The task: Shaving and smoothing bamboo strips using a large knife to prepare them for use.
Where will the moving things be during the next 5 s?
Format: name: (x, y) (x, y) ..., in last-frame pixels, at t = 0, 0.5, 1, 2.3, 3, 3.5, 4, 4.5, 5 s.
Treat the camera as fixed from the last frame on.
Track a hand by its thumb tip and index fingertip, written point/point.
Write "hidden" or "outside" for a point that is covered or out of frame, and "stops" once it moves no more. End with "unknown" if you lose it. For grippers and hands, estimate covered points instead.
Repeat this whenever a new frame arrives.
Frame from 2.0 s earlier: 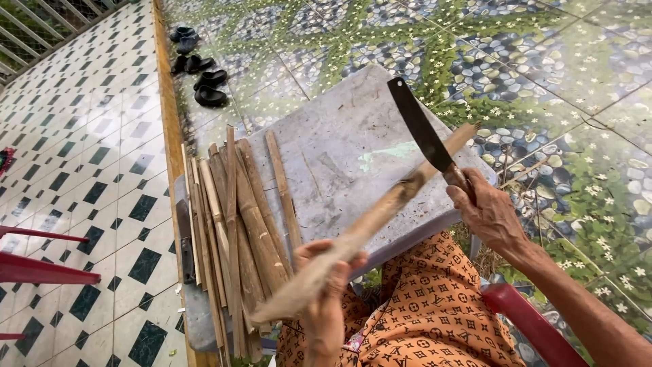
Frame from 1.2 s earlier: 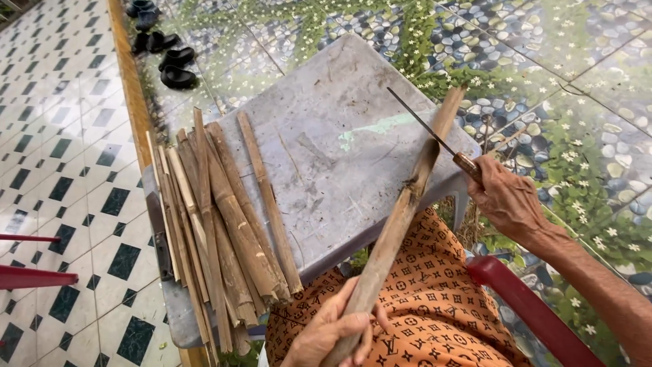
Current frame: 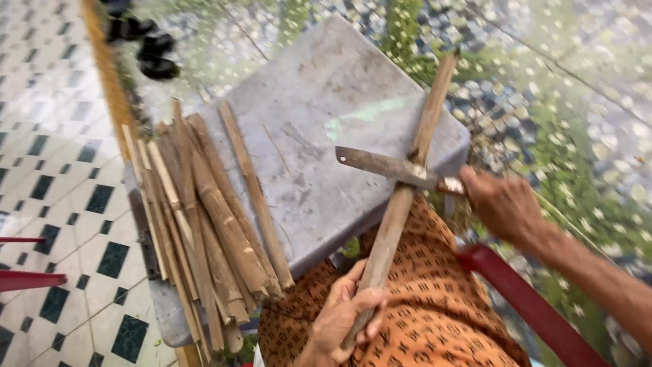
large knife with wooden handle: (413, 174) (405, 197) (414, 170) (444, 157) (424, 167) (407, 177) (398, 186) (382, 204) (405, 172)
long bamboo strip with a knot: (401, 202) (403, 203) (405, 199) (403, 197) (380, 162) (377, 166) (380, 142) stops
left hand: (387, 289)/(390, 265) (388, 297)/(388, 264) (389, 292)/(388, 260) (378, 289)/(382, 260) (362, 249)/(342, 228) (356, 236)/(347, 234) (349, 217)/(329, 197) (361, 208)/(357, 208) (355, 213)/(348, 208)
right hand: (466, 181)/(475, 189) (457, 212)/(458, 212) (467, 196)/(462, 192) (464, 177)/(457, 195) (454, 190)/(439, 211) (440, 207)/(429, 223) (430, 214)/(427, 224) (420, 234)/(412, 229) (442, 207)/(430, 209)

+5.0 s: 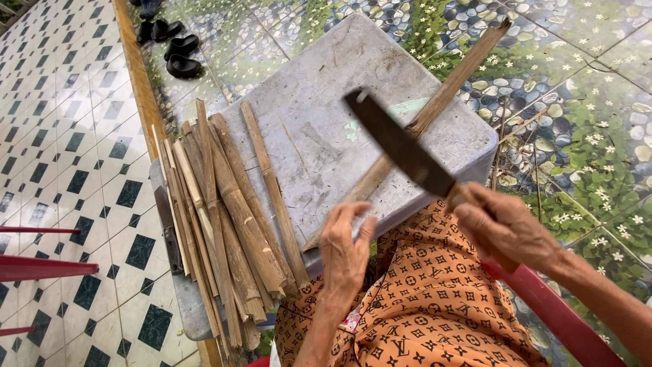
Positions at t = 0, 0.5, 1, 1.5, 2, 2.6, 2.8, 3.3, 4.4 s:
large knife with wooden handle: (428, 175) (466, 147) (445, 156) (424, 186) (432, 176) (422, 190) (421, 192) (415, 200) (459, 142)
long bamboo strip with a knot: (404, 143) (406, 151) (423, 169) (426, 173) (425, 177) (426, 176) (424, 175) (420, 173) (416, 182)
left hand: (374, 216)/(367, 211) (355, 220)/(344, 213) (384, 256)/(383, 235) (400, 267)/(393, 227) (404, 267)/(394, 229) (406, 265)/(400, 228) (405, 264)/(399, 230) (402, 260)/(399, 226) (403, 263)/(396, 230)
right hand: (466, 213)/(454, 214) (489, 177)/(475, 176) (478, 187)/(474, 167) (474, 222)/(463, 185) (471, 207)/(462, 183) (470, 213)/(454, 191) (467, 220)/(455, 194) (459, 224)/(445, 198) (495, 176)/(490, 156)

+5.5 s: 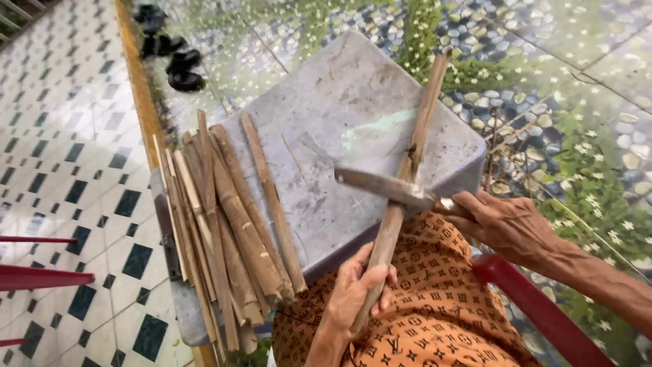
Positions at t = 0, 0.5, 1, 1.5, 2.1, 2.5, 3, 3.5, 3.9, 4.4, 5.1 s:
large knife with wooden handle: (416, 196) (448, 150) (432, 165) (429, 174) (435, 185) (430, 178) (438, 188) (435, 178) (441, 199) (439, 171) (437, 175)
long bamboo strip with a knot: (399, 196) (388, 195) (386, 204) (383, 206) (383, 209) (385, 209) (389, 211) (395, 204) stops
left hand: (386, 269)/(387, 236) (363, 278)/(366, 250) (356, 288)/(366, 264) (353, 288)/(363, 264) (354, 293)/(363, 266) (358, 291)/(366, 264) (361, 295)/(368, 266) (367, 290)/(368, 257) (367, 290)/(368, 258) (368, 290)/(371, 259) (365, 286)/(374, 260)
right hand: (457, 221)/(467, 213) (478, 157)/(465, 177) (453, 180)/(458, 195) (448, 189)/(456, 202) (452, 200)/(465, 217) (452, 196)/(451, 208) (458, 206)/(468, 222) (454, 196)/(462, 210) (468, 212)/(463, 228) (462, 188)/(459, 202) (457, 195)/(460, 209)

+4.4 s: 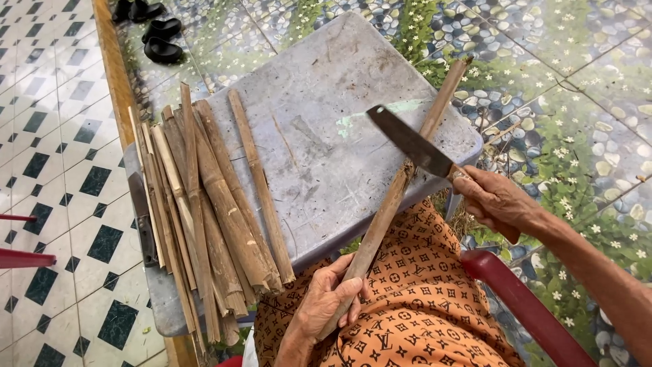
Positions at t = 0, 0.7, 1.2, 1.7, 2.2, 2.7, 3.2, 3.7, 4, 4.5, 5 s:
large knife with wooden handle: (438, 164) (437, 168) (422, 183) (439, 164) (434, 153) (440, 176) (449, 152) (463, 109) (469, 87) (450, 104) (411, 191)
left hand: (362, 281)/(365, 250) (360, 278)/(368, 251) (360, 276)/(368, 250) (357, 274)/(369, 251) (355, 273)/(369, 250) (354, 279)/(373, 259) (358, 281)/(375, 265) (360, 284)/(375, 269) (359, 287)/(373, 263) (365, 282)/(376, 259) (368, 275)/(379, 251)
right hand: (460, 182)/(456, 197) (456, 189)/(457, 204) (447, 200)/(440, 216) (459, 184)/(447, 193) (461, 187)/(462, 163) (475, 205)/(476, 181) (486, 183)/(481, 151) (489, 136)/(486, 122) (494, 107)/(493, 93) (478, 125)/(472, 111) (454, 214)/(437, 190)

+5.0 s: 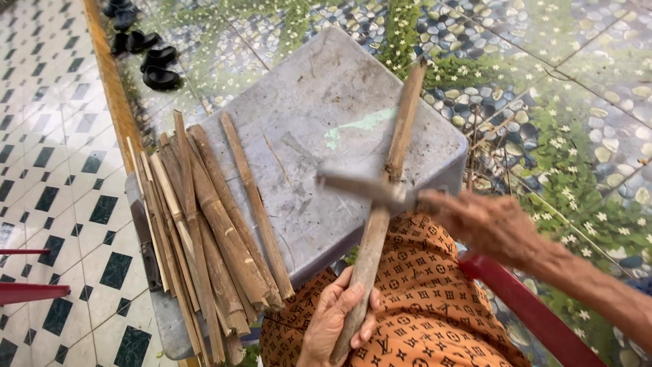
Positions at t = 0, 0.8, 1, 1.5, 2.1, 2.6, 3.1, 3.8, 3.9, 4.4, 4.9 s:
large knife with wooden handle: (399, 198) (386, 208) (392, 188) (395, 183) (438, 160) (432, 161) (428, 170) (427, 155) (414, 139) (415, 155) (450, 198)
long bamboo strip with a knot: (380, 211) (383, 208) (382, 210) (381, 209) (381, 195) (393, 187) (400, 184) (401, 171) (386, 153) (396, 175) (405, 229)
left hand: (360, 286)/(372, 260) (363, 283)/(374, 260) (363, 285)/(376, 263) (364, 289)/(375, 267) (352, 282)/(361, 273) (355, 289)/(342, 259) (353, 271)/(347, 264) (363, 271)/(359, 268) (372, 254)/(374, 251) (326, 201)/(317, 172) (263, 191)/(267, 181)
right hand: (443, 217)/(425, 195) (426, 222)/(404, 205) (430, 210)/(421, 193) (434, 209)/(427, 191) (461, 181)/(446, 196) (455, 182)/(444, 179) (455, 191)/(450, 206) (438, 201)/(443, 196) (410, 198)/(413, 183) (443, 223)/(438, 208) (511, 243)/(483, 218)

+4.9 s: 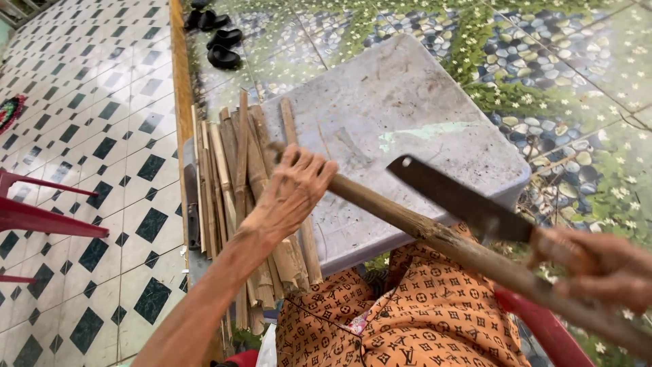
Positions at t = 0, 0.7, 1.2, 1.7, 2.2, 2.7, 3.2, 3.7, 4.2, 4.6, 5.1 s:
large knife with wooden handle: (504, 224) (557, 155) (496, 180) (504, 173) (466, 200) (479, 189) (491, 176) (479, 193) (475, 200) (522, 175) (491, 185)
long bamboo strip with a knot: (453, 245) (416, 228) (419, 220) (424, 211) (424, 216) (429, 213) (432, 210) (430, 213) (434, 213) stops
left hand: (319, 178)/(325, 169) (369, 292)/(350, 277) unknown
right hand: (564, 285)/(537, 253) (585, 197)/(563, 198) (519, 207)/(511, 213) (528, 198)/(521, 214) (499, 226)/(497, 240) (502, 220)/(495, 226) (518, 205)/(507, 212) (505, 220)/(500, 234) (502, 232)/(497, 240) (532, 207)/(527, 215) (516, 215)/(511, 232)

